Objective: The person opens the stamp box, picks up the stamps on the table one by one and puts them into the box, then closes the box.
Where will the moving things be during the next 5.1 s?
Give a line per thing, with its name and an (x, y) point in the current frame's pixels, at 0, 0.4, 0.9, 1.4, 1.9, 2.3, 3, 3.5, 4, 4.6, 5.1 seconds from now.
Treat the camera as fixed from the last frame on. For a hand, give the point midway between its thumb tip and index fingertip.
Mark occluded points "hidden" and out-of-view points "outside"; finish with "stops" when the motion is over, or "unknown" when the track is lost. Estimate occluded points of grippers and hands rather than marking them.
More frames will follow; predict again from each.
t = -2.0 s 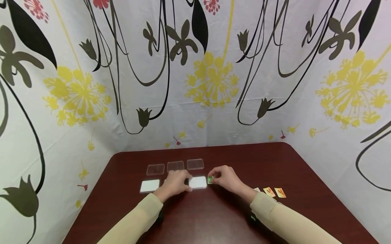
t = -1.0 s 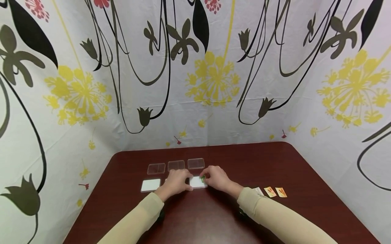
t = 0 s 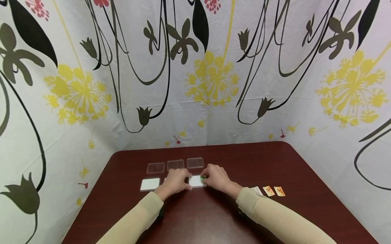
green stamp: hidden hidden hidden (247, 195) (247, 195) (247, 195) (244, 193) (243, 193) (239, 190) (230, 185) (218, 178)
right hand: (205, 179) (206, 174) (213, 176) (227, 178) (242, 188) (249, 191) (246, 193) (245, 193) (242, 190) (232, 185) (221, 179)

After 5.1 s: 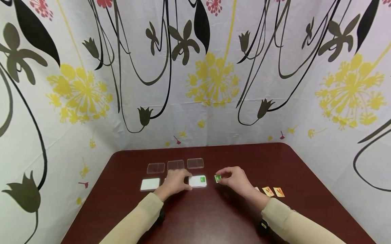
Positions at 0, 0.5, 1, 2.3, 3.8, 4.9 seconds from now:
green stamp: (218, 178) (208, 174) (199, 177) (194, 180) stops
left hand: (196, 182) (196, 182) (195, 182) (195, 183) (190, 180) (174, 183)
right hand: (221, 179) (211, 173) (202, 174) (196, 178) (217, 175) (251, 192)

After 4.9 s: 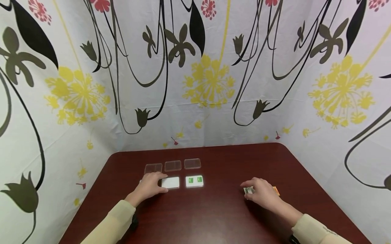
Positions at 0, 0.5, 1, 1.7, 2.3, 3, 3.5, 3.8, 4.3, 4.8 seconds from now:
white stamp with dark green print: (248, 191) (249, 192) (248, 192) (247, 193) (240, 188) (218, 182) (197, 177) (189, 176) (179, 177) (177, 180)
right hand: (246, 191) (250, 192) (250, 192) (249, 192) (241, 186) (219, 180) (198, 176) (190, 174) (180, 174) (178, 176)

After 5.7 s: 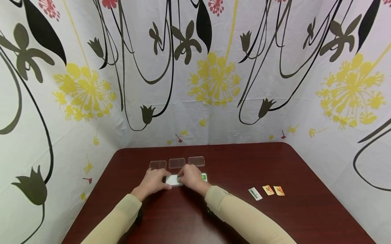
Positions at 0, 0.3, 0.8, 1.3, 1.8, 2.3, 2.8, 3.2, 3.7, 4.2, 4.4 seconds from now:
right hand: (182, 178) (182, 178) (181, 178) (185, 171) (196, 172) (220, 181) (242, 185) (254, 190) stops

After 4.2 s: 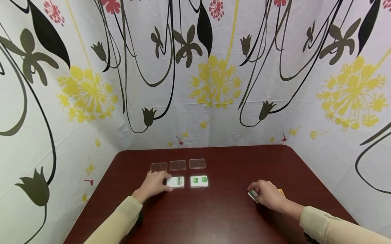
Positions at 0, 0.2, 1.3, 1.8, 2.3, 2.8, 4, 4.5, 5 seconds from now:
white stamp with dark green print: (253, 196) (253, 196) (242, 185) (229, 180) (217, 175) (205, 172) (176, 177) (172, 181) (171, 181)
right hand: (257, 195) (257, 195) (245, 184) (232, 179) (220, 175) (207, 171) (178, 174) (174, 177) (173, 179)

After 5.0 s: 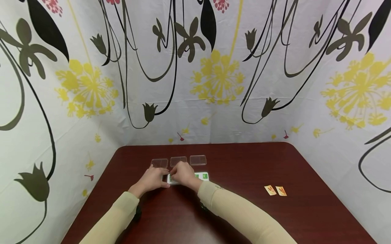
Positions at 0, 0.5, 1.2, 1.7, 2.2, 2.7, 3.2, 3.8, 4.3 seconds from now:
left hand: (174, 179) (174, 179) (174, 180) (173, 177) (165, 177) (155, 180) stops
right hand: (174, 176) (176, 176) (179, 172) (190, 171) (222, 181) (252, 184) (269, 187) (272, 191) (271, 190)

